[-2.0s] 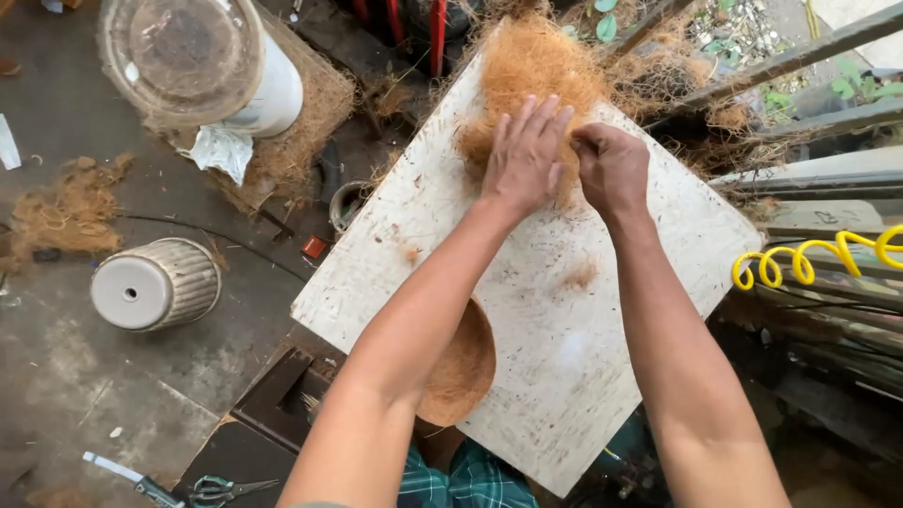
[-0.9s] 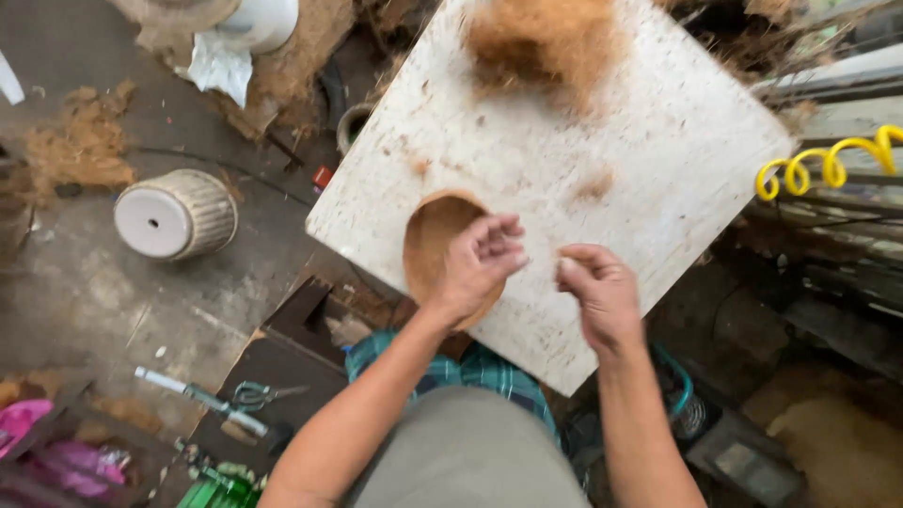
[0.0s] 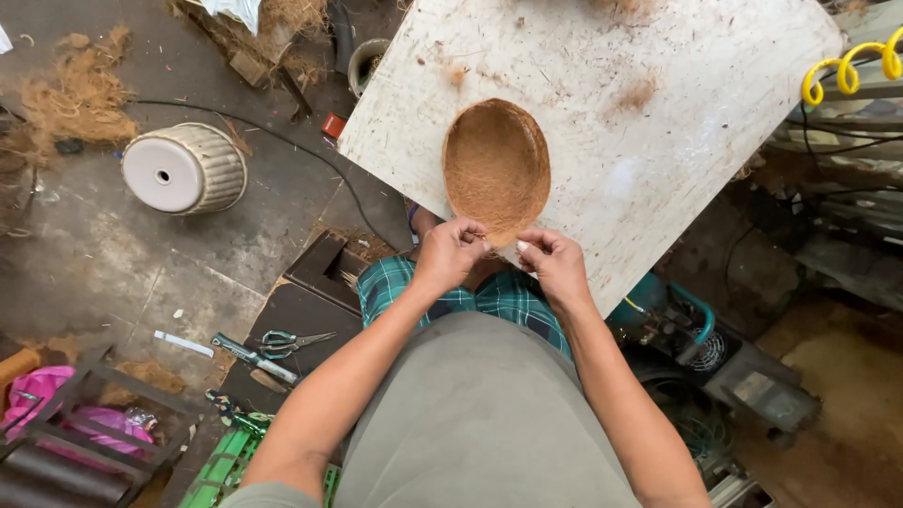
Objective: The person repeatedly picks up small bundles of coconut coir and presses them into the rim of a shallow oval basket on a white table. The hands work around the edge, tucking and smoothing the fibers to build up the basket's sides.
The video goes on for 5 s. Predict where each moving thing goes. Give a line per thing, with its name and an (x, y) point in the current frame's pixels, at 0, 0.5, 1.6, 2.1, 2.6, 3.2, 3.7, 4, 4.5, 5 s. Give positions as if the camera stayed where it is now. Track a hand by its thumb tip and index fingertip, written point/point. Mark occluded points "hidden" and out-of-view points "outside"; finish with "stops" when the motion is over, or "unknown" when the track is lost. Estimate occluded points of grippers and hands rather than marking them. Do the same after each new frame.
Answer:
oval coir basket: (497, 169) (497, 169) (497, 169) (497, 169) (503, 161) (553, 96) stops
left hand: (488, 247)/(488, 232) (498, 257)/(498, 238) (496, 250)/(490, 250) (499, 250)/(489, 223) (460, 204)/(451, 159) (495, 130)/(473, 94) outside outside outside outside
right hand: (519, 247)/(519, 235) (514, 245)/(517, 239) (524, 240)/(536, 229) (535, 230)/(547, 222) (548, 200)/(551, 172) (614, 131)/(624, 118) outside outside outside outside

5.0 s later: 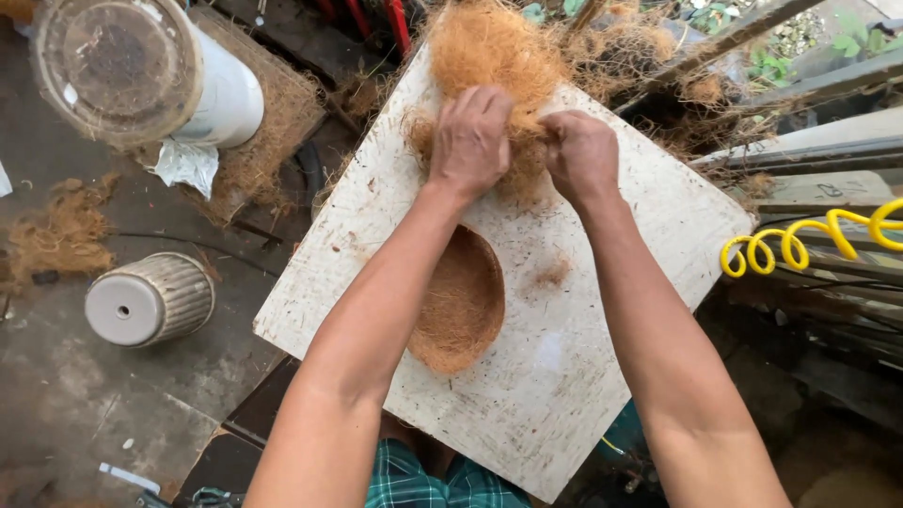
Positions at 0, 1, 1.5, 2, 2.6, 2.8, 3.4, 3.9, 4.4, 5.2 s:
small tuft of coconut coir: (536, 130) (547, 335) (472, 408) (462, 411) (449, 401) (443, 397) (437, 397) (448, 389) (444, 389) (457, 385)
left hand: (495, 123)/(515, 102) (550, 359)/(538, 294) (470, 395)/(462, 352) (459, 408)/(447, 363) (436, 402)/(417, 357) (428, 400)/(408, 358) (422, 406)/(423, 400) (437, 389)/(434, 384) (445, 401)/(443, 388) (453, 393)/(448, 384)
right hand: (545, 127)/(536, 126) (557, 331)/(555, 323) (480, 391)/(483, 379) (478, 392)/(479, 387) (472, 390)/(482, 377) (465, 389)/(477, 377) (458, 391)/(470, 382) (466, 379)/(469, 379) (455, 383)/(460, 389) (474, 374)/(472, 378)

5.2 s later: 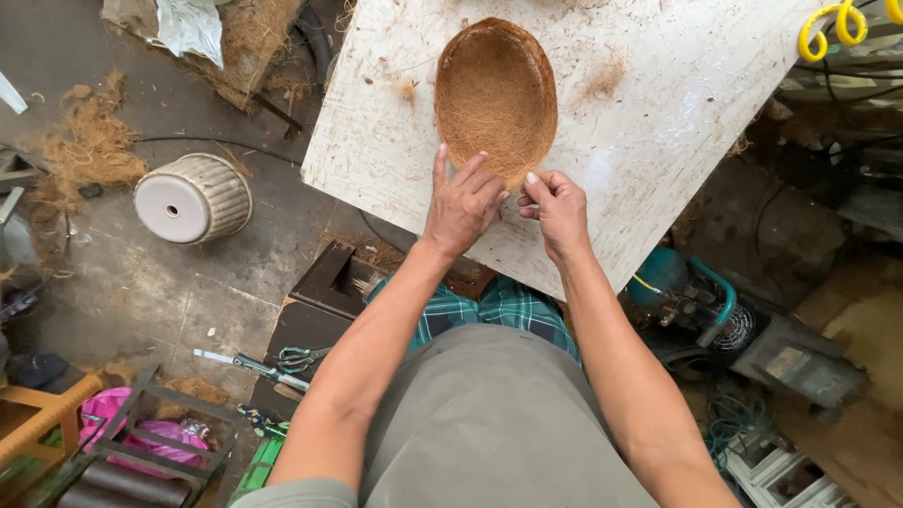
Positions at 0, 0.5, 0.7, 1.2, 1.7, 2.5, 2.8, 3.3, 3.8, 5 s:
left hand: (510, 192)/(504, 187) (519, 196)/(514, 175) (511, 204)/(515, 176) (496, 191)/(504, 174) (505, 191)/(508, 184) (515, 204)/(515, 168) (507, 186)/(510, 185) (472, 200)/(466, 148) outside outside
right hand: (528, 176)/(527, 183) (530, 172)/(530, 183) (530, 170)/(530, 182) (530, 170)/(530, 185) (522, 175)/(526, 187) (527, 164)/(530, 181) (520, 174)/(526, 188) (624, 146)/(616, 146) outside outside

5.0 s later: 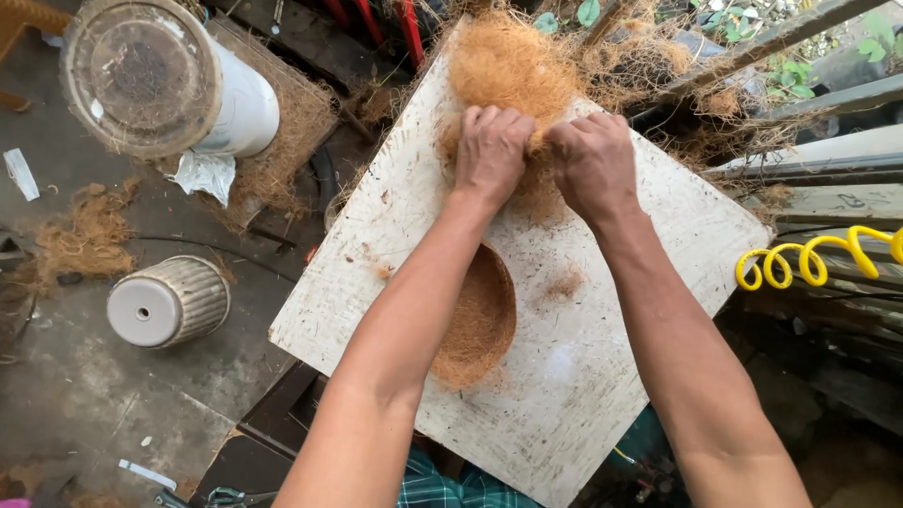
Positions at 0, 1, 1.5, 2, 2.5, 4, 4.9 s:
small tuft of coconut coir: (540, 140) (484, 362) (422, 392) (410, 398) (416, 395) (433, 399) (424, 389)
left hand: (517, 136)/(523, 143) (473, 364)/(461, 316) (404, 388)/(390, 342) (402, 396)/(384, 345) (407, 373)/(406, 380) (398, 379)/(412, 377) (408, 392)/(387, 340)
right hand: (558, 140)/(553, 152) (497, 360)/(498, 359) (439, 389)/(450, 367) (415, 407)/(411, 409) (419, 396)/(423, 395) (454, 404)/(449, 395) (426, 397)/(435, 375)

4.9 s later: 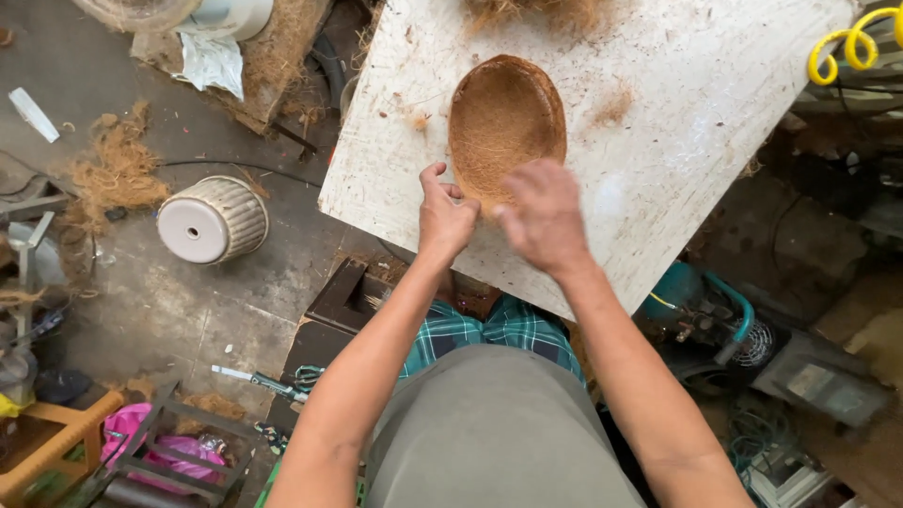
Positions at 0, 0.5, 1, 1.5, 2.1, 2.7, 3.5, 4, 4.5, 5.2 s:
left hand: (473, 210)/(444, 168) (466, 203)/(483, 201) (461, 190)/(466, 193) (492, 196)/(445, 170) (474, 207)/(455, 164) (448, 143)/(457, 123) outside outside outside outside
right hand: (493, 207)/(499, 186) (490, 216)/(489, 207) (486, 221)/(487, 214) (487, 224)/(487, 218) (558, 155)/(556, 125) (518, 202)/(574, 175) outside outside outside outside

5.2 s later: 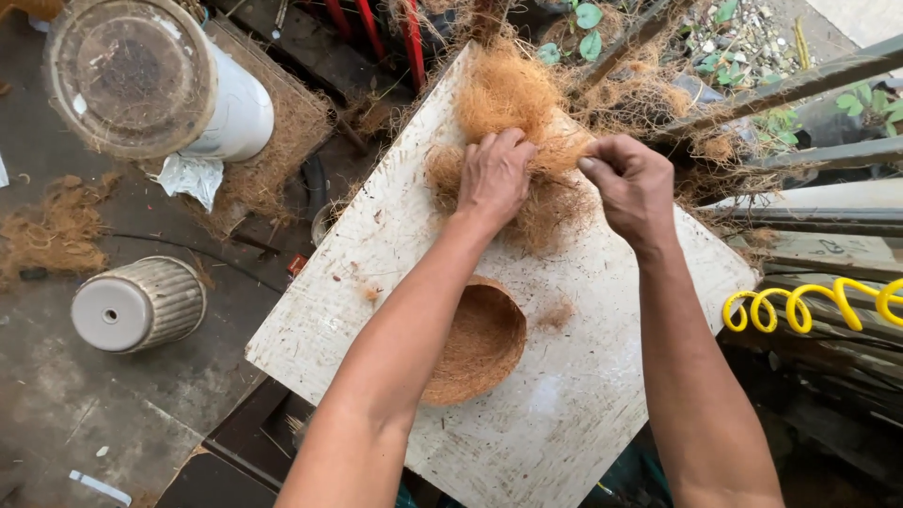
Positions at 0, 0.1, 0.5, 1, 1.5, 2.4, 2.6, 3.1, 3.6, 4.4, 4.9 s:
small tuft of coconut coir: (567, 151) (581, 153) (655, 179) (735, 263) (518, 395) (433, 467) (428, 466) (420, 475) (419, 468) (410, 420) (420, 419)
left hand: (514, 160)/(525, 167) (516, 162)/(521, 167) (599, 195)/(624, 121) (551, 186)/(545, 122) (505, 423)/(498, 369) (422, 496)/(410, 438) (414, 478)/(408, 445) (413, 490)/(406, 448) (411, 485)/(403, 443) (398, 450)/(405, 434) (409, 427)/(407, 431)
right hand: (583, 161)/(580, 153) (604, 160)/(603, 153) (679, 183)/(687, 183) (748, 260)/(745, 252) (531, 404)/(542, 388) (444, 471)/(446, 456) (442, 476)/(445, 457) (425, 479)/(427, 469) (427, 473)/(429, 464) (419, 430)/(414, 430) (431, 423)/(430, 422)

